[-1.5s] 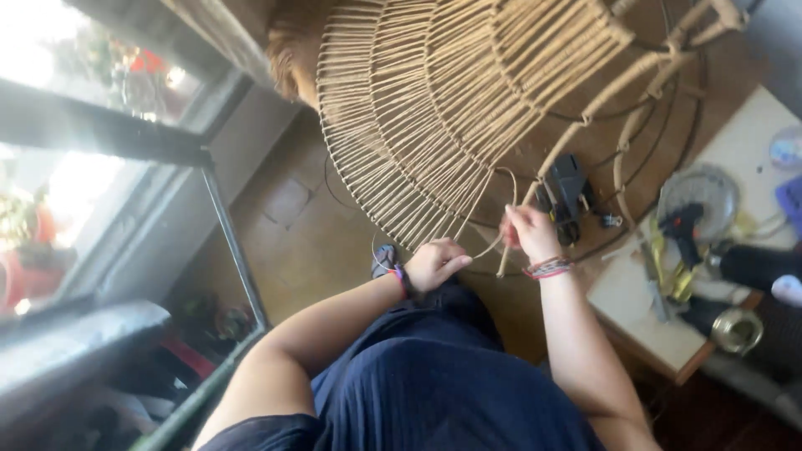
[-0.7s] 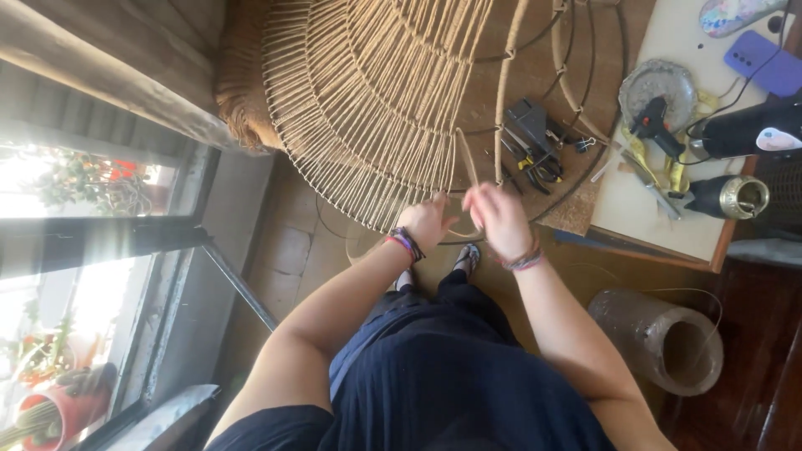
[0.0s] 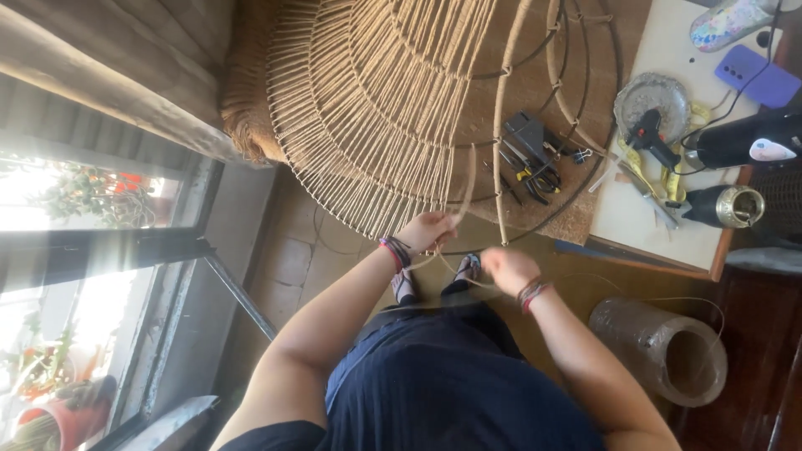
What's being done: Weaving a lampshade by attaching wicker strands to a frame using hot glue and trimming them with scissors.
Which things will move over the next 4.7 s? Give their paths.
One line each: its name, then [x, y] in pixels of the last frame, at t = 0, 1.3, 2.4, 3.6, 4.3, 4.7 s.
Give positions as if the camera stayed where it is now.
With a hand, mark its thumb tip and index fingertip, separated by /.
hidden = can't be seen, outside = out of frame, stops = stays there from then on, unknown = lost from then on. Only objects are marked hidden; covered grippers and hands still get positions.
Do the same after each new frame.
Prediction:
long tan wicker strand: [461, 215] [490, 180] [472, 219] [472, 237] [503, 186] [473, 210]
left hand: [450, 220]/[454, 233] [453, 229]/[446, 223] [458, 226]/[453, 228] [445, 213]/[453, 229] [457, 247]/[447, 227] [458, 233]/[442, 223]
right hand: [488, 263]/[486, 270] [510, 194]/[506, 226] [472, 262]/[465, 259] [481, 292]/[497, 305] [519, 199]/[490, 202] [522, 197]/[492, 179]

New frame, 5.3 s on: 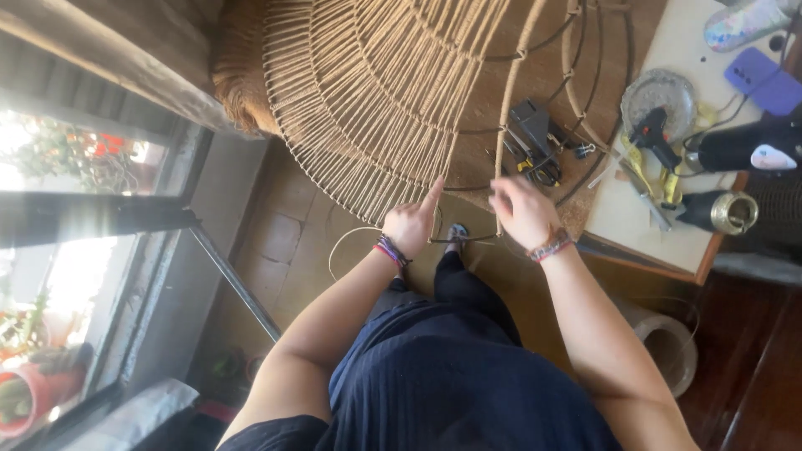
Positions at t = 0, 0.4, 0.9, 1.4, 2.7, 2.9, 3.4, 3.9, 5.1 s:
long tan wicker strand: [439, 215] [453, 149] [461, 119] [476, 200] [517, 172] [507, 184] [547, 196] [537, 253] [505, 174]
left hand: [428, 204]/[442, 174] [458, 192]/[450, 162] [481, 193]/[469, 160] [491, 84]/[489, 82] [480, 213]/[473, 222] [478, 208]/[476, 220] [487, 220]/[474, 208] [464, 196]/[470, 209] [475, 200]/[469, 213]
right hand: [493, 199]/[491, 187] [463, 139]/[461, 135] [468, 106]/[472, 91] [502, 95]/[490, 83] [532, 64]/[541, 56] [537, 113]/[505, 113] [512, 211]/[490, 198] [509, 184]/[508, 147] [512, 204]/[491, 211]

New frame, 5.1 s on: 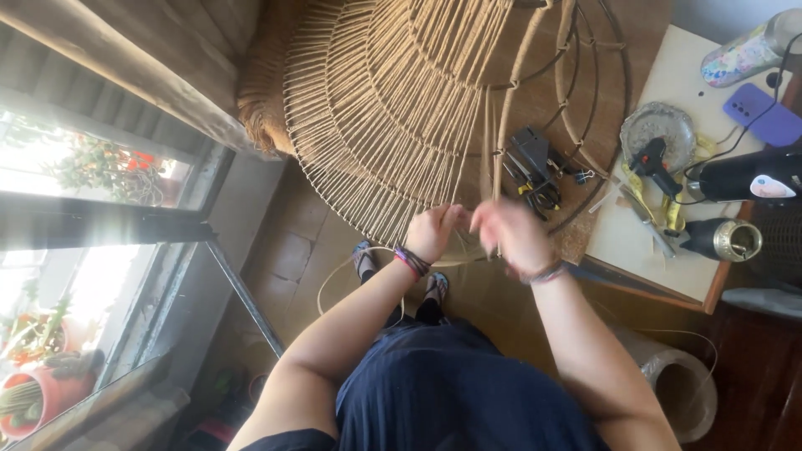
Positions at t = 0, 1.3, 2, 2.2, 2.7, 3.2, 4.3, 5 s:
long tan wicker strand: [487, 182] [476, 244] [465, 250] [467, 249] [477, 247] [473, 236] [454, 232] [464, 226]
left hand: [460, 206]/[456, 219] [424, 200]/[420, 232] [424, 199]/[422, 229] [424, 199]/[422, 231] [447, 201]/[442, 229] [437, 204]/[435, 232] [435, 213]/[444, 222] [438, 217]/[434, 238]
right hand: [493, 209]/[473, 216] [492, 223]/[478, 235] [481, 252]/[463, 228] [482, 250]/[462, 225] [475, 286]/[482, 296] [462, 266]/[459, 265] [467, 256]/[467, 266] [514, 182]/[471, 173]

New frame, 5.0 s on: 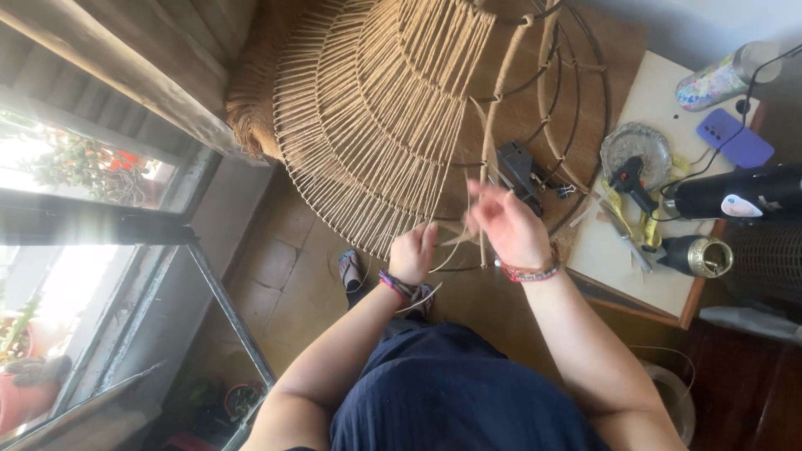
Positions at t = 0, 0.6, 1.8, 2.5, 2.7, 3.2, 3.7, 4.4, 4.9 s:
long tan wicker strand: [461, 236] [446, 253] [433, 238] [440, 285] [462, 251] [452, 164] [465, 164] [522, 227] [452, 267]
left hand: [435, 226]/[430, 246] [428, 222]/[431, 245] [417, 239]/[428, 213] [432, 216]/[440, 192] [432, 217]/[442, 181] [450, 197]/[449, 194] [477, 197]/[480, 187] [444, 220]/[454, 235] [449, 229]/[451, 249]
right hand: [512, 195]/[470, 183] [467, 290]/[475, 296] [434, 203]/[425, 181] [479, 280]/[484, 276] [471, 195]/[471, 184] [448, 168]/[459, 157] [466, 161]/[469, 144] [524, 257]/[510, 254] [478, 280]/[472, 274]

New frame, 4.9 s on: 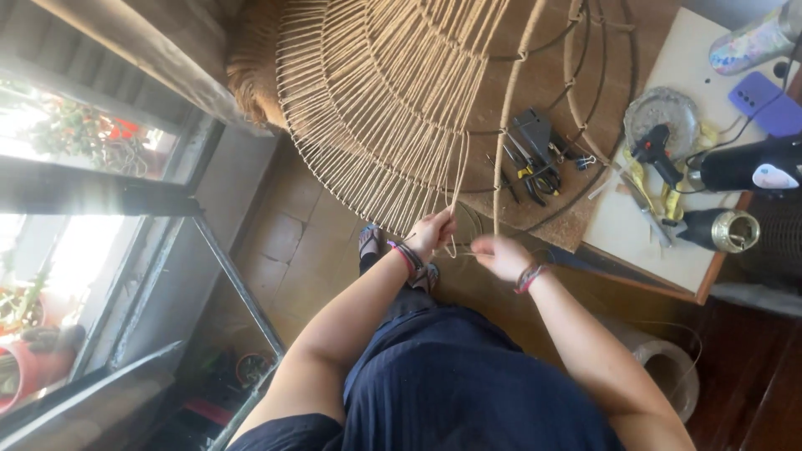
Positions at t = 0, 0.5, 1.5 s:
long tan wicker strand: [454, 244] [466, 258] [481, 208]
left hand: [450, 206]/[452, 226] [456, 212]/[459, 239] [468, 232]/[455, 240]
right hand: [480, 257]/[473, 251] [487, 284]/[490, 296] [482, 220]/[467, 220]

